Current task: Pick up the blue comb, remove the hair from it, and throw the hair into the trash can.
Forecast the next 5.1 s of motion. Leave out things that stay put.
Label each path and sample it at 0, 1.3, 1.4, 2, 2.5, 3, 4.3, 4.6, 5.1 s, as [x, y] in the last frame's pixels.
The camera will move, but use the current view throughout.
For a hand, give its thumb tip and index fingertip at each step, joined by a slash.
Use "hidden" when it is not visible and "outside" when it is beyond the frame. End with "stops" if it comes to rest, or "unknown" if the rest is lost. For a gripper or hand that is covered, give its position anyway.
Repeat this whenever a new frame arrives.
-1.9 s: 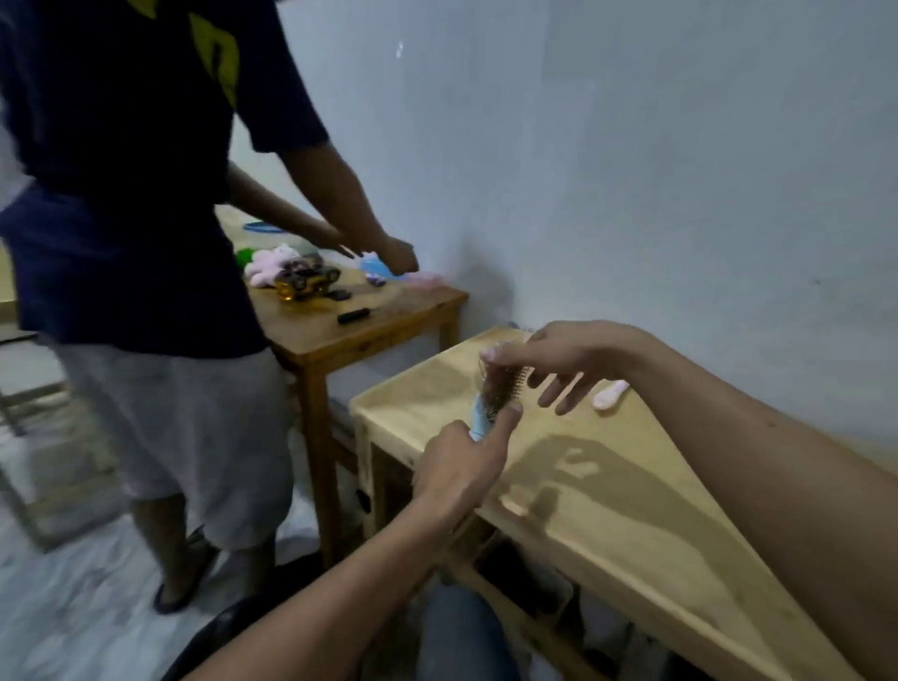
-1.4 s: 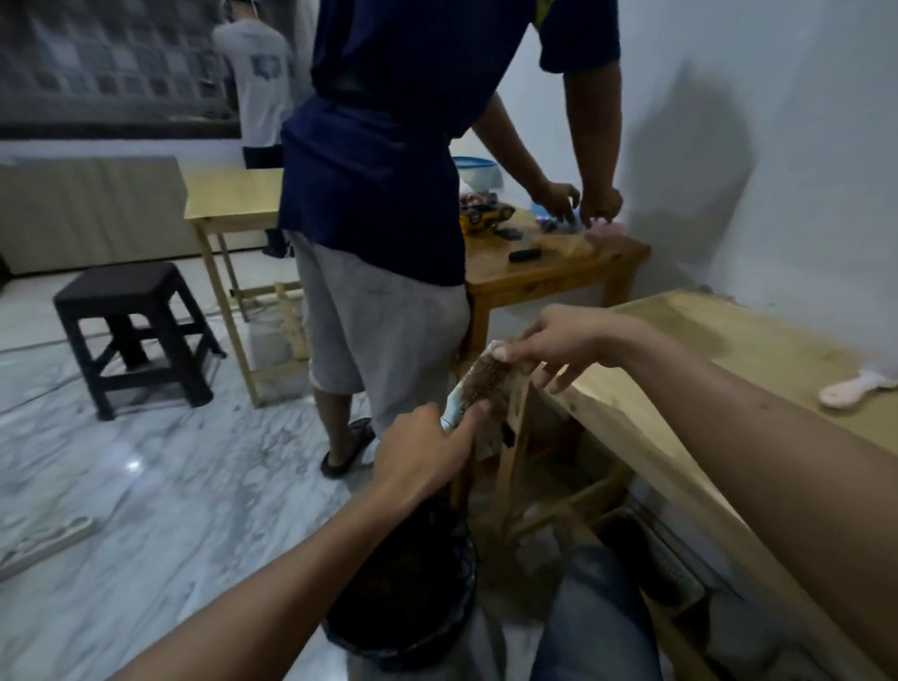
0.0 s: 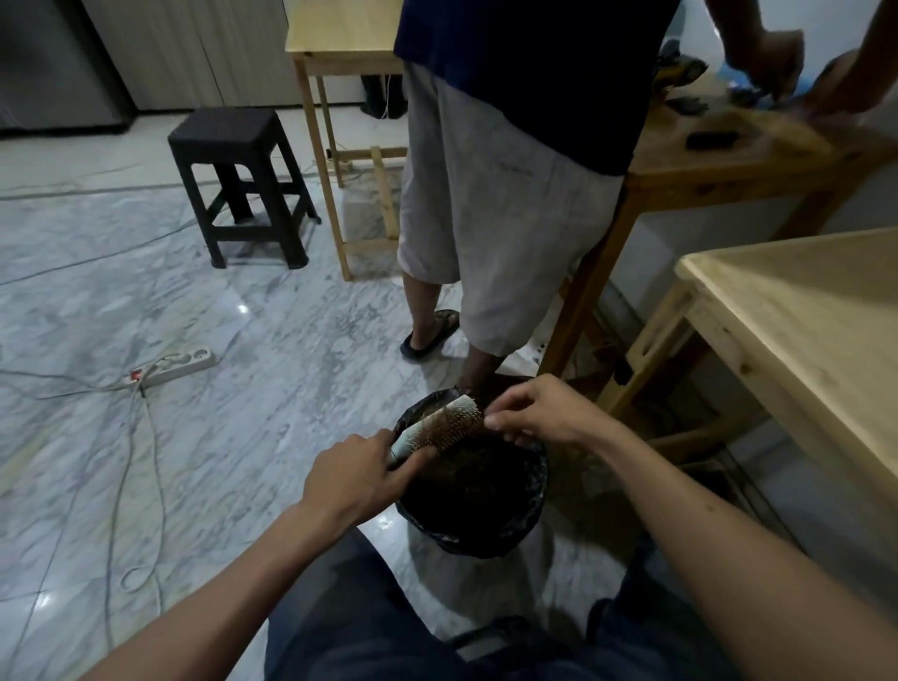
light blue comb: [424, 435] [387, 426] [400, 418] [414, 379] [439, 382] [422, 334] [444, 352] [436, 352] [379, 310]
clump of brown hair: [449, 427] [456, 415] [462, 416] [476, 405] [482, 408] [498, 442] [465, 473] stops
left hand: [431, 447]/[379, 464] [392, 427]/[346, 460] [408, 422]/[360, 454] [421, 385]/[380, 423] [450, 394]/[399, 425] [426, 338]/[372, 391] [447, 355]/[408, 399] [434, 354]/[399, 396] [382, 316]/[360, 366]
right hand: [487, 422]/[482, 409] [525, 402]/[523, 413] [522, 417]/[518, 411] [530, 413]/[529, 414] [477, 416]/[474, 393] [516, 425]/[517, 425] [488, 411]/[484, 363] [497, 372]/[496, 378] [543, 399]/[540, 410]

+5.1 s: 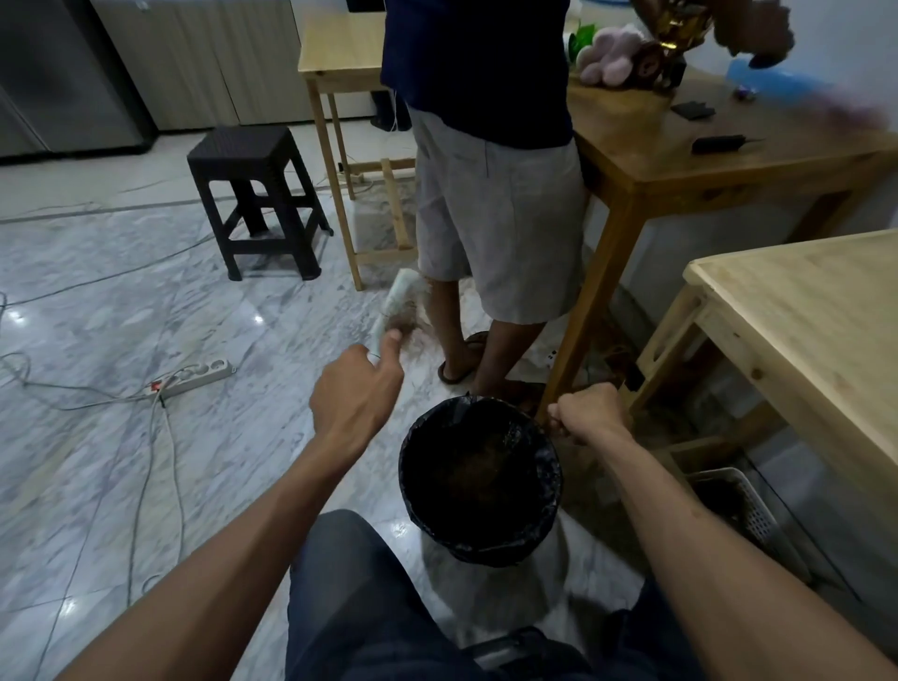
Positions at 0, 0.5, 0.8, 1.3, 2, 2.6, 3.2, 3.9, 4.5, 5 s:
light blue comb: [390, 320] [442, 359] [423, 348] [450, 361] [448, 357] [434, 342] [447, 354] [448, 355] [468, 374] [448, 364]
left hand: [393, 326]/[372, 376] [439, 373]/[409, 401] [431, 359]/[396, 398] [449, 375]/[419, 399] [433, 374]/[415, 393] [419, 381]/[412, 383] [428, 390]/[421, 388] [431, 393]/[423, 394] [445, 400]/[440, 406] [422, 400]/[418, 403]
right hand: [554, 406]/[551, 417] [481, 381]/[485, 363] [519, 390]/[519, 403] [487, 380]/[487, 363] [513, 409]/[509, 373] [531, 406]/[525, 411] [494, 388]/[495, 396] [510, 375]/[505, 381] [512, 346]/[520, 341] [563, 338]/[556, 339]

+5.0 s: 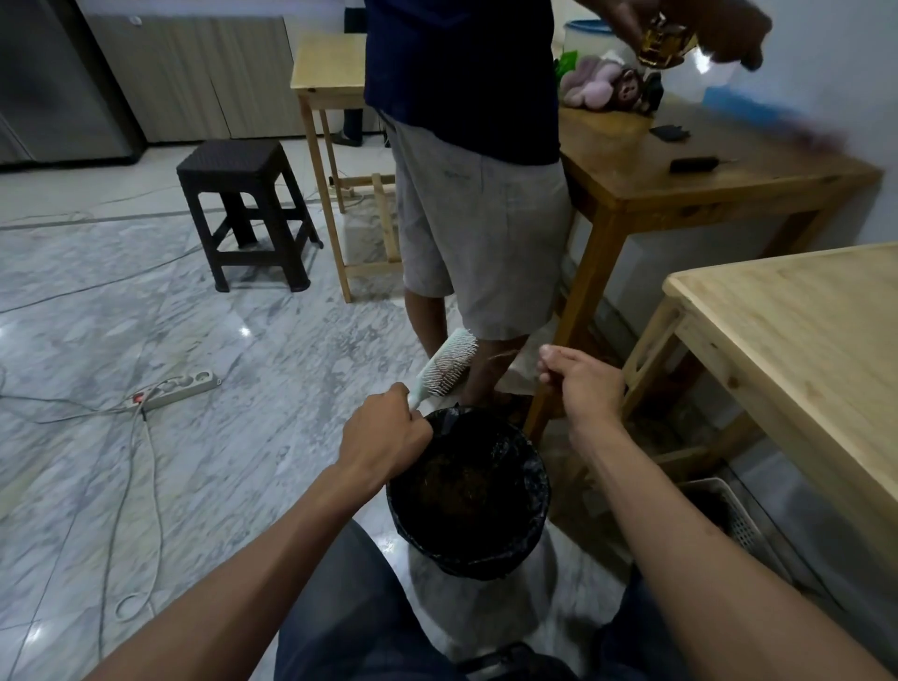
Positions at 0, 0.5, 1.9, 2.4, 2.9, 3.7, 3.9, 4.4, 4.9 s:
light blue comb: [435, 374] [450, 383] [421, 369] [454, 378] [439, 373] [491, 374] [495, 374] [457, 387] [440, 392]
left hand: [409, 410]/[405, 412] [423, 412]/[418, 419] [398, 405]/[393, 408] [426, 403]/[423, 403] [423, 400]/[411, 409] [464, 432]/[445, 382] [475, 421]/[468, 422] [421, 421]/[415, 415] [414, 431]/[404, 421]
right hand: [548, 349]/[541, 349] [477, 373]/[496, 355] [514, 403]/[503, 407] [459, 373]/[458, 381] [499, 397]/[494, 407] [504, 350]/[507, 342] [511, 349]/[511, 342] [525, 359]/[514, 376] [518, 387]/[509, 398]

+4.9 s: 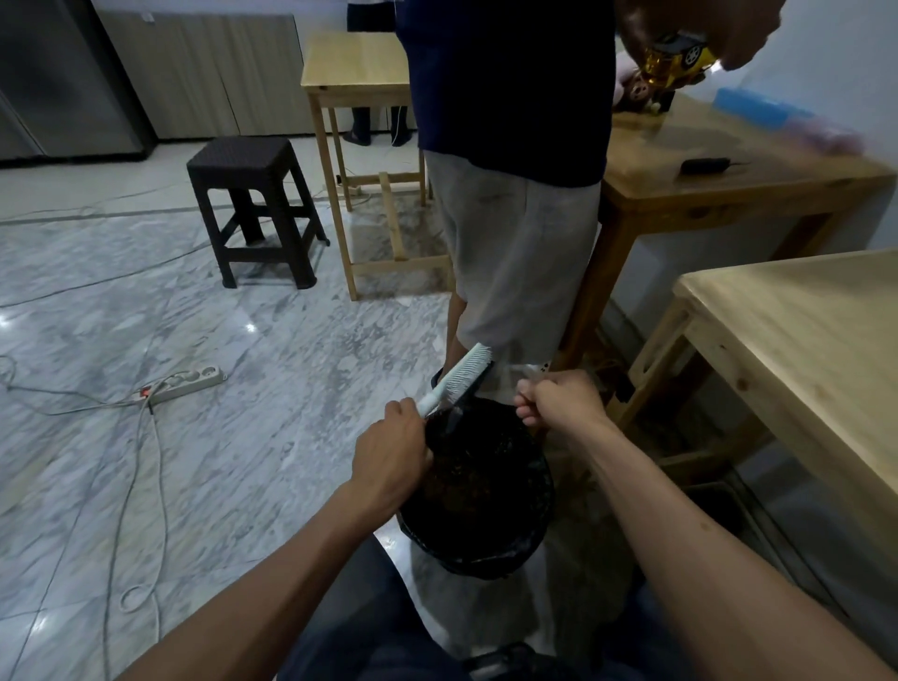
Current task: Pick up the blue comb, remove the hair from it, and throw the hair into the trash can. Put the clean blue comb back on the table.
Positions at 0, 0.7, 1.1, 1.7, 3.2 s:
light blue comb: [446, 389] [476, 365] [567, 308] outside outside
left hand: [419, 427]/[410, 418] [464, 410]/[459, 404] [541, 363]/[538, 333] outside outside
right hand: [524, 385]/[515, 397] [507, 339]/[507, 344] [613, 274]/[609, 285] outside outside

